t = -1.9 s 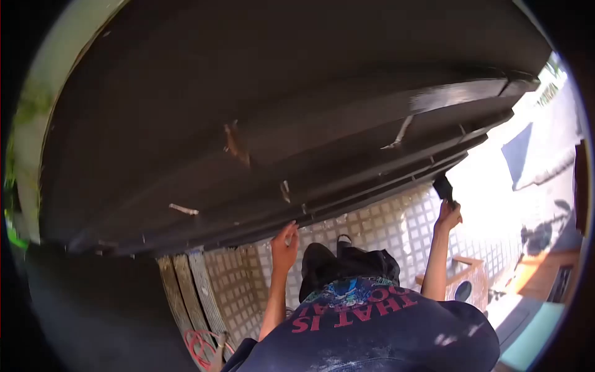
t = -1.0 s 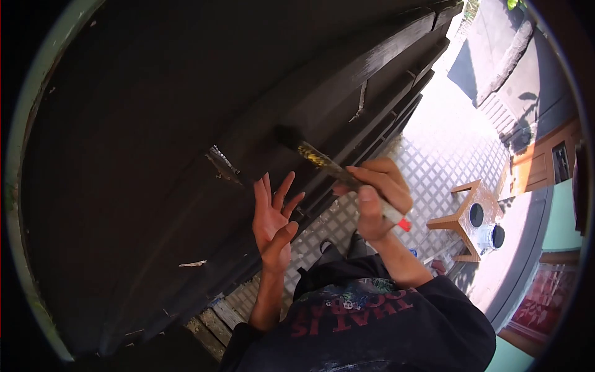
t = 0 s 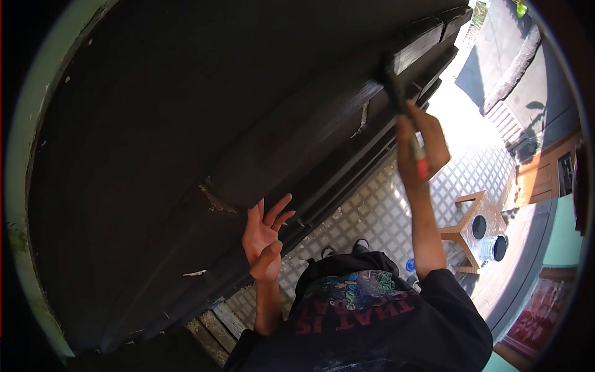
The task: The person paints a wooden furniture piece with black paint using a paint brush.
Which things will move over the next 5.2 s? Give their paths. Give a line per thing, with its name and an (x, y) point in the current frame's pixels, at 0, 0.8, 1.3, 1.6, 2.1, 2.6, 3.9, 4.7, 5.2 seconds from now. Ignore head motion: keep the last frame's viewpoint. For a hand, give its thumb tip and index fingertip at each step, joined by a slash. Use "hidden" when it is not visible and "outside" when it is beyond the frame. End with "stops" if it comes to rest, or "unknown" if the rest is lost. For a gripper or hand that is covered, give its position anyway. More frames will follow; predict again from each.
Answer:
paint brush with red-tipped handle: (403, 112) (436, 88) (342, 184) (416, 111) (358, 171) (391, 133) (415, 105) (430, 94) (365, 169)
left hand: (278, 246)/(255, 189) (276, 244)/(255, 186) (286, 240)/(256, 187) (288, 242)/(254, 186) (287, 241)/(251, 185) (287, 246)/(253, 185) (288, 239)/(254, 182) (295, 233)/(258, 184) (297, 230)/(262, 183)
right hand: (399, 117)/(412, 105) (456, 97)/(448, 88) (368, 194)/(361, 168) (436, 118)/(427, 108) (379, 168)/(365, 162) (410, 145)/(400, 134) (424, 111)/(422, 96) (439, 108)/(438, 93) (383, 189)/(379, 165)

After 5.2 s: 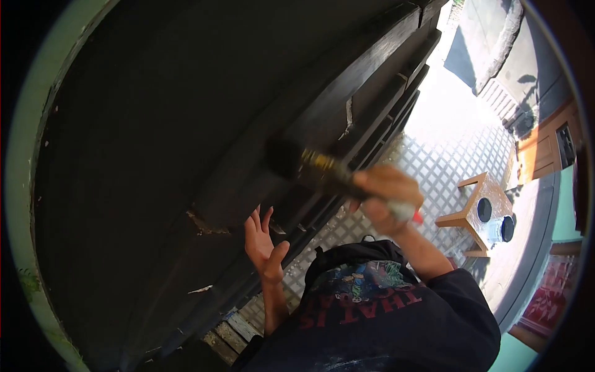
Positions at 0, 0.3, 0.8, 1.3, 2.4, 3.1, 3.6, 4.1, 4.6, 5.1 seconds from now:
paint brush with red-tipped handle: (342, 179) (409, 87) (329, 205) (390, 111) (389, 105) (447, 50) (399, 109) (430, 37) (419, 55) (312, 222)
right hand: (363, 199)/(357, 173) (424, 93)/(421, 79) (341, 225)/(339, 208) (389, 127)/(394, 113) (391, 124)/(396, 106) (448, 55)/(450, 47) (403, 124)/(404, 110) (426, 41)/(431, 32) (416, 62)/(423, 51) (329, 232)/(324, 218)

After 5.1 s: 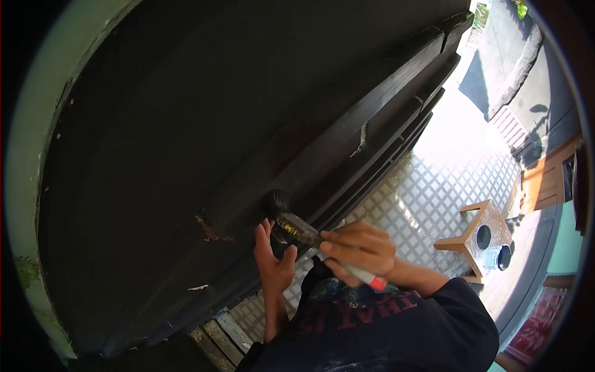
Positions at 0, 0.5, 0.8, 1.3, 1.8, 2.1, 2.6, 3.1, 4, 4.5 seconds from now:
paint brush with red-tipped handle: (318, 242) (398, 141) (346, 216) (332, 236) (409, 278) (423, 277) (441, 276) (449, 262) (474, 246) (494, 223)
left hand: (292, 247)/(264, 217) (292, 246)/(255, 209) (290, 246)/(252, 208) (320, 250)/(326, 228) (327, 261)/(327, 248) (333, 250)/(332, 247) (351, 252)/(349, 252) (373, 212)/(370, 211) (468, 179)/(465, 178) (484, 208)/(482, 211)
right hand: (333, 252)/(331, 240) (401, 161)/(407, 149) (362, 224)/(363, 215) (344, 251)/(342, 241) (414, 272)/(417, 275) (400, 326)/(401, 328) (445, 273)/(444, 275) (449, 260)/(449, 261) (475, 244)/(474, 247) (492, 220)/(495, 223)

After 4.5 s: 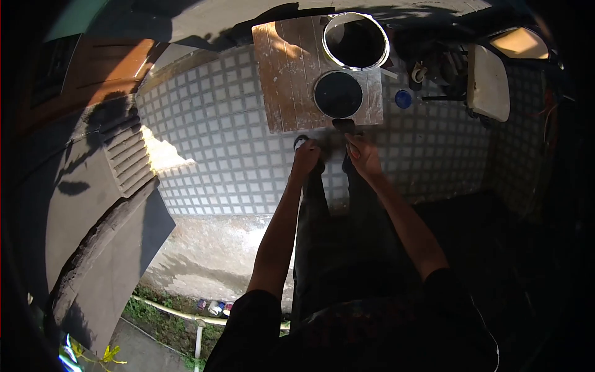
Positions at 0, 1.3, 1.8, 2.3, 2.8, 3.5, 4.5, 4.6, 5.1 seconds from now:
paint brush with red-tipped handle: (348, 138) (349, 118) (355, 116) (347, 118) (348, 127) (359, 119) (406, 231) (400, 249) (449, 238)
left hand: (316, 149)/(316, 141) (325, 118)/(322, 111) (326, 116)/(321, 112) (326, 115)/(321, 112) (328, 118)/(321, 112) (330, 119)/(322, 110) (265, 199)/(262, 198) (273, 198)/(269, 196) (395, 147)/(393, 143)
right hand: (352, 149)/(347, 136) (349, 128)/(354, 119) (359, 122)/(356, 117) (344, 124)/(345, 121) (347, 133)/(349, 128) (355, 122)/(358, 118) (413, 243)/(410, 246) (405, 260)/(402, 261) (447, 251)/(442, 251)

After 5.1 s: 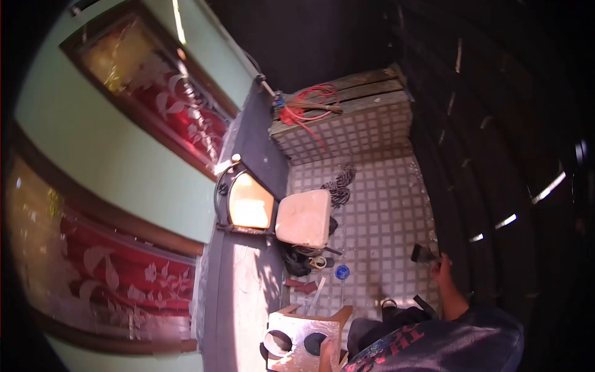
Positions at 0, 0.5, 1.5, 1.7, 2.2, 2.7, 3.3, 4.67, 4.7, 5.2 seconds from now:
paint brush with red-tipped handle: (430, 257) (449, 245) (551, 133) (541, 103) (520, 86) (534, 120) (526, 119) (500, 63) (504, 64) (533, 96)
left hand: (333, 339)/(335, 336) (322, 276)/(323, 279) (478, 86)/(484, 77) (488, 66)/(489, 55) (489, 69)/(490, 52) (486, 72)/(491, 54) stops
right hand: (443, 254)/(443, 260) (462, 250)/(458, 255) (546, 134)/(553, 138) (533, 106)/(541, 102) (515, 89)/(522, 91) (523, 120)/(530, 123) (518, 120)/(525, 123) (497, 68)/(503, 64) (499, 68)/(504, 64) (526, 98)/(529, 98)

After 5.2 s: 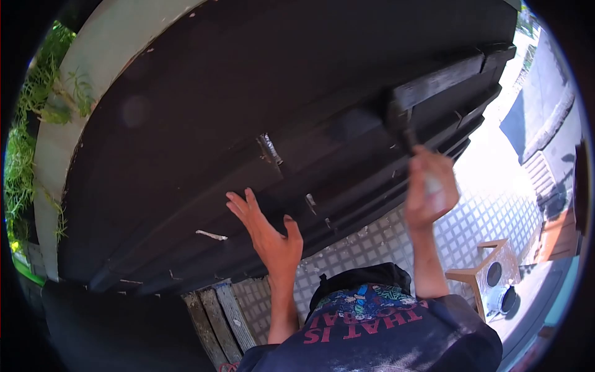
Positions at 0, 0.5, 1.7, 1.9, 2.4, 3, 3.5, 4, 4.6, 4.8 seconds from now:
paint brush with red-tipped handle: (409, 139) (341, 177) (356, 166) (299, 206) (408, 154) (367, 163) (293, 206) (381, 161) (371, 165) (386, 164)
right hand: (418, 159)/(418, 151) (359, 188)/(360, 177) (359, 192)/(364, 183) (314, 226)/(315, 216) (412, 180)/(416, 167) (376, 186)/(377, 175) (308, 225)/(307, 214) (383, 191)/(383, 180) (379, 187)/(382, 174) (391, 187)/(396, 177)

